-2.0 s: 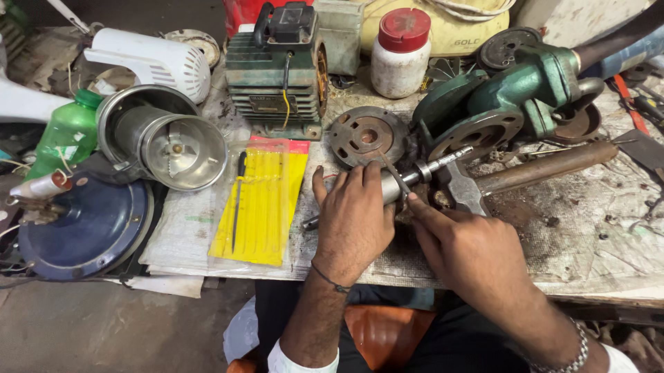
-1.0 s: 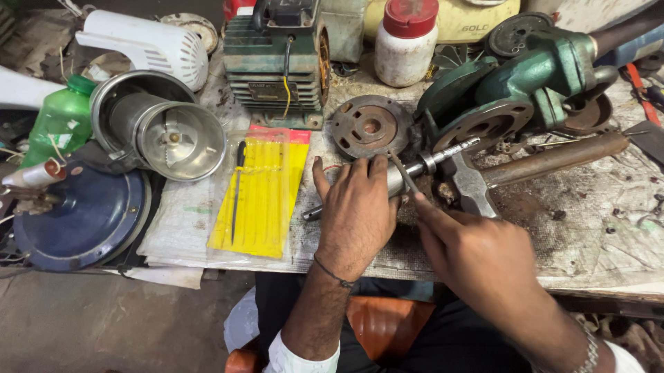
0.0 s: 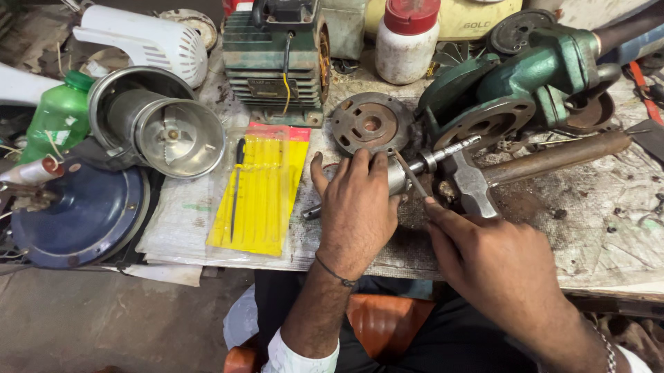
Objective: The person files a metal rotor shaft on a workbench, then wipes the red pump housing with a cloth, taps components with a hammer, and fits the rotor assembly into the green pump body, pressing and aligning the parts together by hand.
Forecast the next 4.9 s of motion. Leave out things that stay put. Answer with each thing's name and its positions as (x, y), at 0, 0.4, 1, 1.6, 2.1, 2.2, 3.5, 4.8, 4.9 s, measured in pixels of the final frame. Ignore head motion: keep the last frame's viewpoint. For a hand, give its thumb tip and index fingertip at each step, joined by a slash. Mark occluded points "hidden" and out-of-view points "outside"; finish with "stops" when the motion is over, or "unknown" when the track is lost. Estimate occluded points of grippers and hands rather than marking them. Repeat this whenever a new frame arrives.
thin metal hand file: (415, 181) (413, 181) (406, 169) (409, 178) (402, 170) (406, 176) (490, 90) (422, 183) (423, 177)
right hand: (429, 233)/(427, 198) (427, 232)/(424, 200) (421, 220)/(418, 190) (423, 223)/(420, 193) (416, 219)/(415, 192) (420, 224)/(418, 192) (499, 146)/(505, 112) (453, 232)/(447, 190) (454, 238)/(449, 193)

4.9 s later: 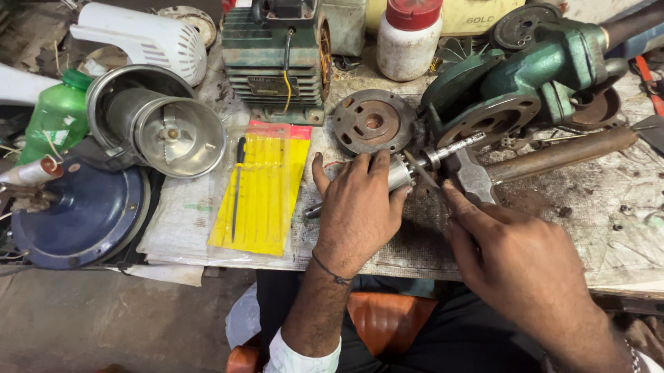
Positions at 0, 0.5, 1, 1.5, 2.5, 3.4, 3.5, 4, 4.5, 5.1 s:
thin metal hand file: (425, 175) (413, 175) (407, 166) (415, 172) (405, 167) (412, 168) stops
left hand: (405, 194)/(381, 154) (403, 193)/(381, 153) (399, 195)/(386, 154) (402, 197)/(389, 159) (388, 201)/(382, 156) (385, 195)/(382, 153) (389, 195)/(383, 153) (422, 203)/(413, 151) (395, 198)/(382, 155) (395, 202)/(387, 164)
right hand: (457, 236)/(452, 190) (431, 234)/(428, 187) (422, 212)/(417, 178) (432, 226)/(426, 186) (432, 221)/(423, 183) (432, 226)/(427, 189) (433, 227)/(424, 189) (437, 228)/(428, 191) (434, 224)/(421, 187) (430, 227)/(424, 187)

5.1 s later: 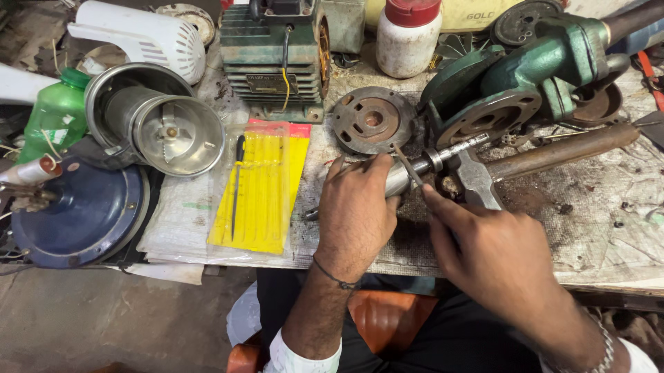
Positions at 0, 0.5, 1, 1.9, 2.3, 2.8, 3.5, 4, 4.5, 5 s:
left hand: (395, 200)/(387, 162) (396, 200)/(386, 164) (392, 198)/(386, 170) (390, 201)/(382, 161) (394, 199)/(379, 154) (393, 190)/(378, 151) (395, 191)/(376, 148) (397, 189)/(378, 147) (396, 192)/(379, 149) (395, 197)/(386, 153)

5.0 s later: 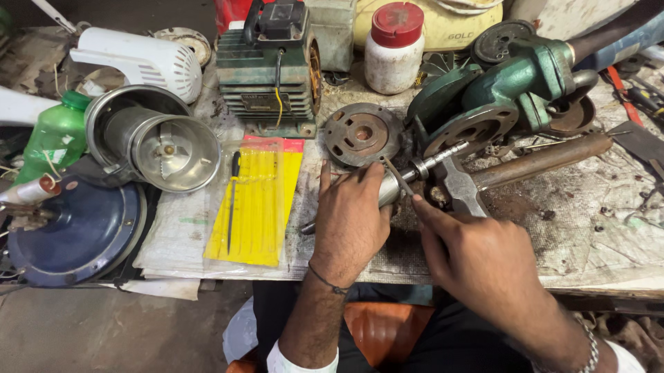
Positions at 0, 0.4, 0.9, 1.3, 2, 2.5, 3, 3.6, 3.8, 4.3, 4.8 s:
thin metal hand file: (402, 181) (399, 180) (402, 183) (398, 177) (403, 178) (397, 179) (405, 184) (413, 198) (411, 183) (405, 187) (401, 179)
right hand: (424, 232)/(417, 197) (427, 231)/(416, 197) (421, 229)/(411, 193) (421, 230)/(414, 196) (426, 227)/(417, 194) (426, 230)/(416, 197) (424, 234)/(418, 198) (435, 249)/(429, 216) (431, 239)/(428, 205) (422, 240)/(416, 202) (423, 234)/(416, 201)

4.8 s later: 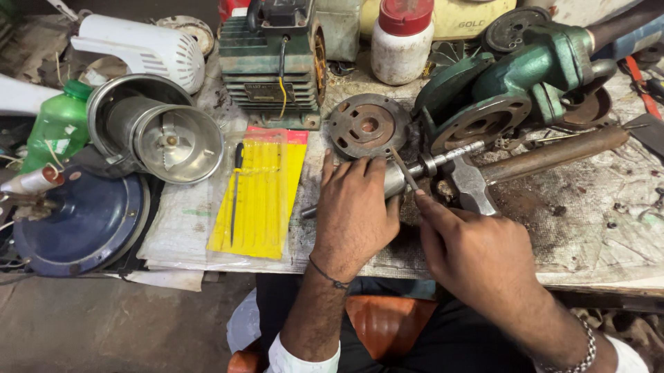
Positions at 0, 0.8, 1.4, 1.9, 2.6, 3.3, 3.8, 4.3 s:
thin metal hand file: (407, 173) (421, 183) (421, 168) (432, 159) (451, 167) (448, 171) (447, 172) (443, 170)
left hand: (396, 198)/(378, 157) (397, 205)/(395, 160) (399, 182)/(369, 124) unknown
right hand: (428, 229)/(422, 195) (438, 229)/(432, 195) (445, 223)/(440, 195) (453, 207)/(450, 181) (473, 217)/(470, 191) (476, 222)/(472, 197) (475, 225)/(469, 195) (466, 221)/(462, 193)

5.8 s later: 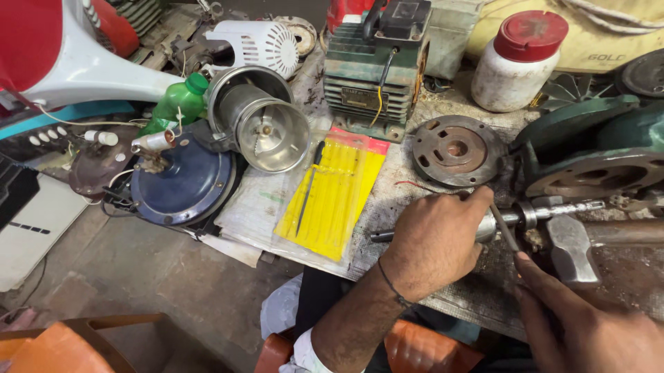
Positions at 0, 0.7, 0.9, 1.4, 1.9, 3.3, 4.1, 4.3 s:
thin metal hand file: (504, 229) (532, 217) (507, 221) (508, 227) (502, 224) (490, 231) (493, 226) (493, 222)
left hand: (472, 243)/(484, 195) (477, 244)/(481, 193) (484, 248)/(479, 193) (486, 248)/(481, 191) (480, 245)/(479, 189) (470, 249)/(467, 191) stops
right hand: (525, 298)/(527, 258) (543, 282)/(545, 251) (534, 289)/(536, 252) (527, 296)/(526, 254) (522, 298)/(525, 257) (507, 304)/(509, 267) (511, 301)/(512, 264) (511, 300)/(513, 264)

